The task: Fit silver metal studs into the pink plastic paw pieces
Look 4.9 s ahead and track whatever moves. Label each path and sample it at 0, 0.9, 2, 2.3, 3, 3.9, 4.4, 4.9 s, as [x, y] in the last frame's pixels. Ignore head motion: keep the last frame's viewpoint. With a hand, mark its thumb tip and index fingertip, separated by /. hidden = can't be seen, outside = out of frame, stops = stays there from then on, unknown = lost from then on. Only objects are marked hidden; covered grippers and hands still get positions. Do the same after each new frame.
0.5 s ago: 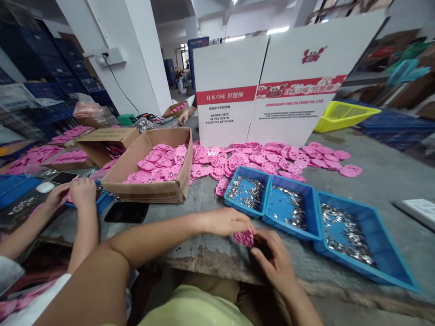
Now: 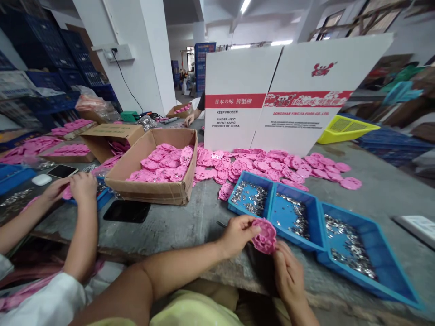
pink plastic paw piece: [264, 235] [236, 210] [232, 201] [230, 200] [232, 201] [237, 206] stops
left hand: [264, 228]/[263, 227] [244, 208]/[238, 205] [245, 210]/[234, 202] [246, 209]/[233, 201] [245, 213]/[234, 202] [248, 213]/[240, 206] [250, 218]/[241, 209] [249, 212]/[240, 206]
right hand: [273, 248]/[261, 245] [291, 243]/[285, 235] [248, 210]/[246, 213] [245, 212]/[242, 214] [250, 214]/[247, 213] [248, 216]/[254, 218] [245, 217]/[251, 221] [248, 216]/[251, 221]

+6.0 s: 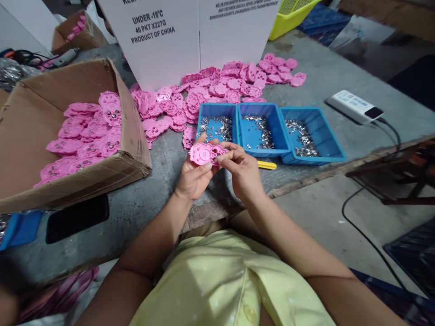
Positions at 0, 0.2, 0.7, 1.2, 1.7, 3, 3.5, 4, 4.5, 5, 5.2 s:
pink plastic paw piece: [206, 154] [207, 155] [207, 155] [208, 155] [207, 154] [214, 163] [213, 164] [212, 163] [210, 163] [207, 161] [207, 160]
silver metal stud: hidden hidden hidden hidden hidden hidden hidden hidden [251, 129] [223, 165] [223, 164]
left hand: [215, 163]/[207, 141] [217, 165]/[208, 144] [218, 167]/[207, 143] [220, 167]/[208, 143] [219, 163]/[208, 138] [215, 161]/[217, 148] [213, 156]/[222, 155] [219, 161]/[221, 157] [223, 167]/[218, 158] stops
right hand: [217, 157]/[219, 162] [217, 157]/[219, 162] [218, 158]/[221, 163] [218, 157]/[219, 163] [215, 157]/[221, 160] [247, 141]/[243, 142] [246, 144]/[241, 142] [249, 132]/[245, 129] [251, 129]/[253, 130] [221, 164]/[225, 166] [222, 162]/[226, 167]

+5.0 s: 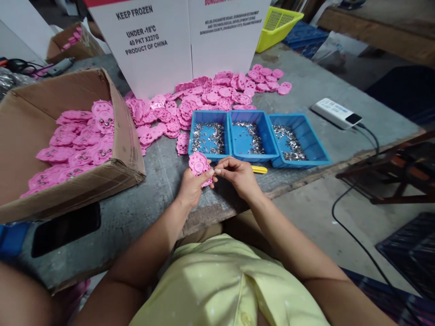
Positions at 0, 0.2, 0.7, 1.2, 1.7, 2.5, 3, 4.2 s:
pink plastic paw piece: [200, 167] [200, 166] [200, 167] [195, 167] [197, 166] [198, 166] [198, 166] [208, 173]
left hand: [217, 171]/[209, 163] [217, 171]/[209, 163] [214, 174]/[209, 164] [211, 171]/[206, 162] [213, 173]/[208, 163] [215, 171]/[208, 163] [213, 171]/[207, 163] [203, 160]/[212, 164]
right hand: [213, 170]/[217, 171] [214, 168]/[218, 172] [216, 171]/[211, 174] [212, 172]/[208, 167] [213, 171]/[211, 173] [211, 167]/[215, 171] [210, 170]/[212, 169] [212, 174]/[216, 179]

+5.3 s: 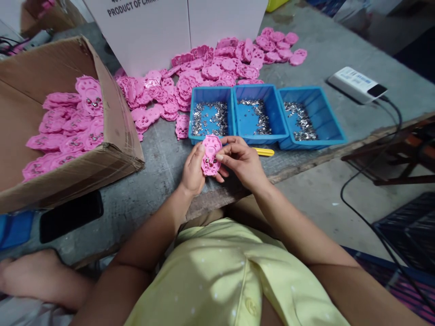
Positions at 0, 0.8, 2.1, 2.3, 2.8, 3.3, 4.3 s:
pink plastic paw piece: [211, 155] [209, 151] [205, 151] [205, 150] [203, 149] [199, 146] [207, 151]
silver metal stud: hidden hidden hidden [244, 142] [217, 152] [218, 153] [212, 158]
left hand: [208, 142]/[215, 144] [220, 158]/[213, 145] [218, 155]/[209, 145] [222, 153]/[209, 146] [223, 152]/[207, 145] [220, 149]/[204, 145] [196, 141]/[212, 141]
right hand: [215, 155]/[218, 158] [301, 107]/[299, 106] [315, 107]/[306, 108] [246, 137]/[249, 144] [216, 150]/[220, 154] [218, 147]/[221, 154] [211, 155]/[216, 162]

